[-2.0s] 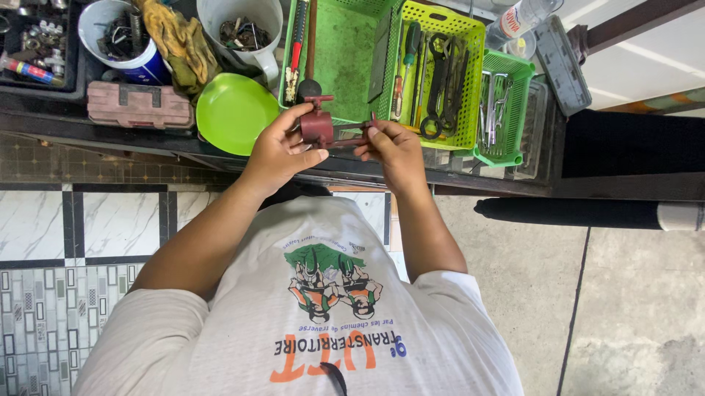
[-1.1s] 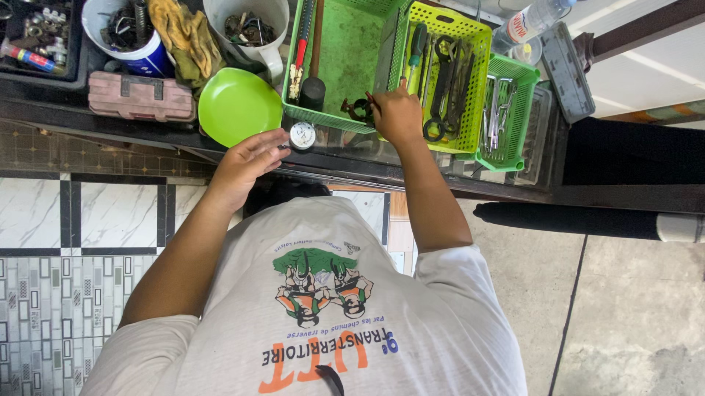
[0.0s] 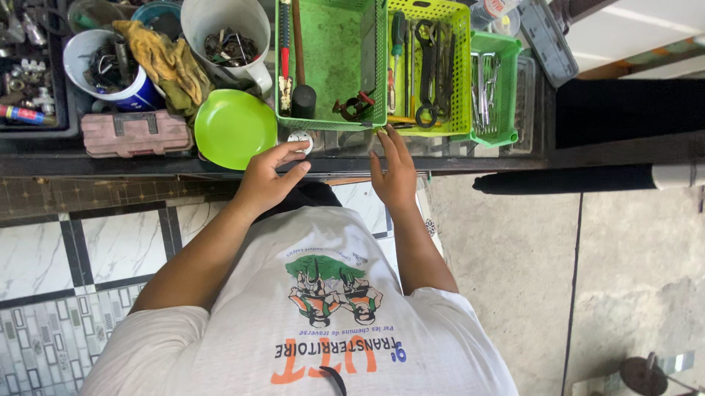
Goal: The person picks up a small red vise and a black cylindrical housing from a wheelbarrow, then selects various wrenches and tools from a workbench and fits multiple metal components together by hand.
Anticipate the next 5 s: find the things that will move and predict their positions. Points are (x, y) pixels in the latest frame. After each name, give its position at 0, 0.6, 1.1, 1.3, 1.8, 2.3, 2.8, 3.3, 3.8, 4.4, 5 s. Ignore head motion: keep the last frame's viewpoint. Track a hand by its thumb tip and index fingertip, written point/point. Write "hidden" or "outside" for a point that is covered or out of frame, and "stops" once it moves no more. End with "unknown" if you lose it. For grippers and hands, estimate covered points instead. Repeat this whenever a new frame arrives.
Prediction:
left hand: (307, 167)/(307, 146) (328, 210)/(323, 176) (410, 263)/(419, 241) (462, 302)/(467, 276) (543, 374)/(547, 345) (614, 332)/(603, 311) (613, 328)/(612, 326) (643, 390)/(646, 393) outside outside outside
right hand: (372, 153)/(381, 129) (372, 209)/(388, 188) (447, 281)/(469, 264) (483, 326)/(505, 312) (518, 393)/(536, 380) (563, 376)/(571, 375) (615, 379)/(627, 384) outside outside outside outside

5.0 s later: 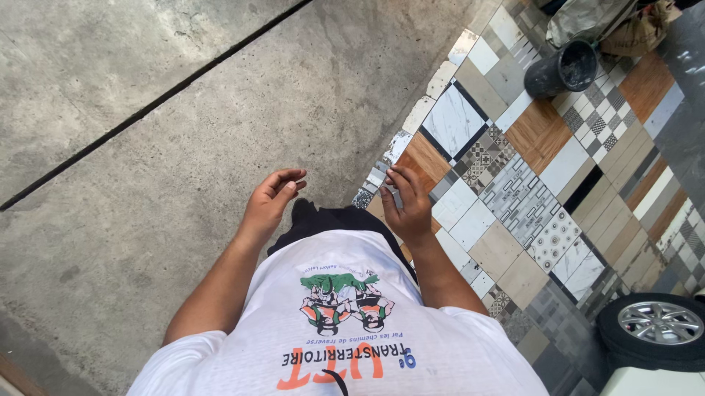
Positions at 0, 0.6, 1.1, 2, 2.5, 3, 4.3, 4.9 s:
left hand: (292, 185)/(300, 173) (260, 100)/(262, 87) outside outside outside outside outside outside
right hand: (382, 186)/(390, 171) (341, 81)/(347, 50) outside outside outside outside outside outside

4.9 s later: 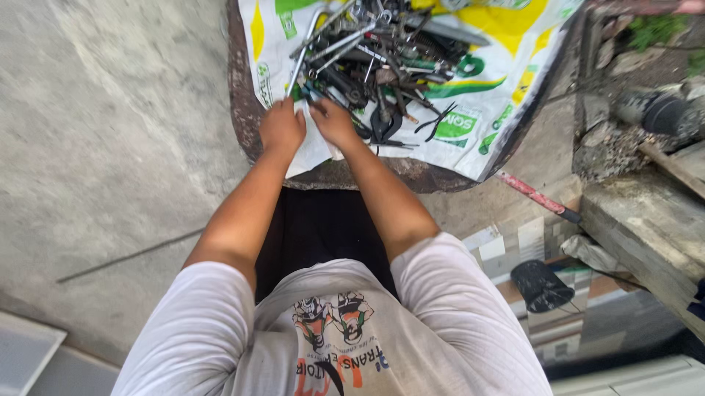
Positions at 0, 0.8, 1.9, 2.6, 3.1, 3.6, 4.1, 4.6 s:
chrome L-shaped socket wrench: (301, 59) (311, 98) (272, 369) outside outside outside outside outside
left hand: (300, 112)/(290, 102) (317, 123)/(319, 133) outside outside outside outside outside outside
right hand: (307, 106)/(310, 99) (345, 138)/(339, 132) (272, 343)/(273, 333) outside outside outside outside outside

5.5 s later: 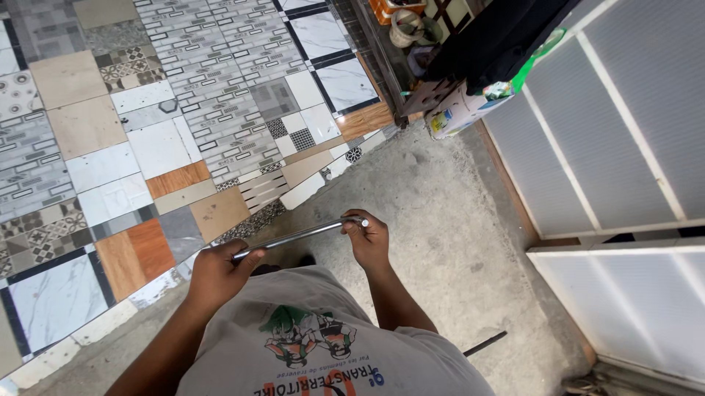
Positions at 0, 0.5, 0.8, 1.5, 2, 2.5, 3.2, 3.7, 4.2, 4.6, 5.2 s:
chrome L-shaped socket wrench: (300, 235) (297, 159) (272, 86) outside outside outside outside outside outside outside outside
left hand: (263, 254)/(250, 259) (269, 180)/(255, 184) (244, 109)/(235, 114) (242, 16)/(239, 24) outside outside outside outside outside outside outside
right hand: (345, 221)/(344, 216) (338, 158)/(337, 168) (315, 83)/(314, 98) outside/(306, 4) outside outside outside outside outside outside outside

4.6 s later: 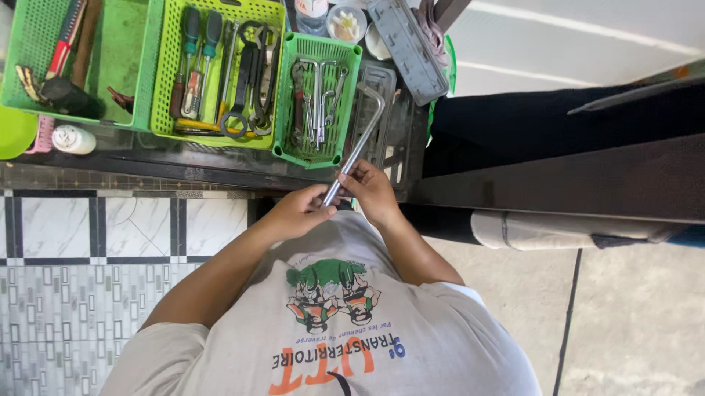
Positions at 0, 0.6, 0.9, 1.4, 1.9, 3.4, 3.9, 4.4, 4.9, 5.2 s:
chrome L-shaped socket wrench: (356, 151) (373, 148) (379, 138) (372, 123) (380, 121) stops
left hand: (333, 212)/(336, 195) (352, 206)/(355, 178) (367, 201)/(364, 173) (373, 186)/(365, 161) (376, 187)/(370, 161) (369, 198)/(365, 183) (362, 192)/(359, 185) (335, 198)/(344, 197) (253, 180)/(280, 171) (275, 222)/(300, 205)
right hand: (341, 177)/(341, 170) (360, 174)/(362, 164) (371, 158)/(370, 152) (368, 137)/(367, 131) (375, 132)/(373, 131) (373, 155)/(385, 143) (373, 153)/(382, 143) (365, 184)/(373, 176) (355, 239)/(360, 232) (369, 263)/(374, 255)

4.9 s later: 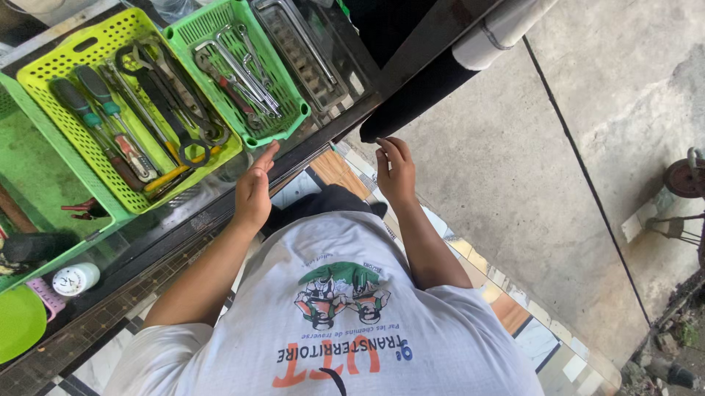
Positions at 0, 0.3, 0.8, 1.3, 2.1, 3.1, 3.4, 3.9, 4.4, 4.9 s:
left hand: (264, 168)/(275, 146) (313, 184)/(317, 157) (439, 216)/(432, 185) (554, 235)/(544, 205) (656, 119)/(632, 126) outside outside outside outside outside
right hand: (379, 150)/(378, 141) (406, 157)/(405, 147) (521, 200)/(521, 191) (571, 252)/(577, 242) (635, 191)/(643, 187) outside outside outside outside outside

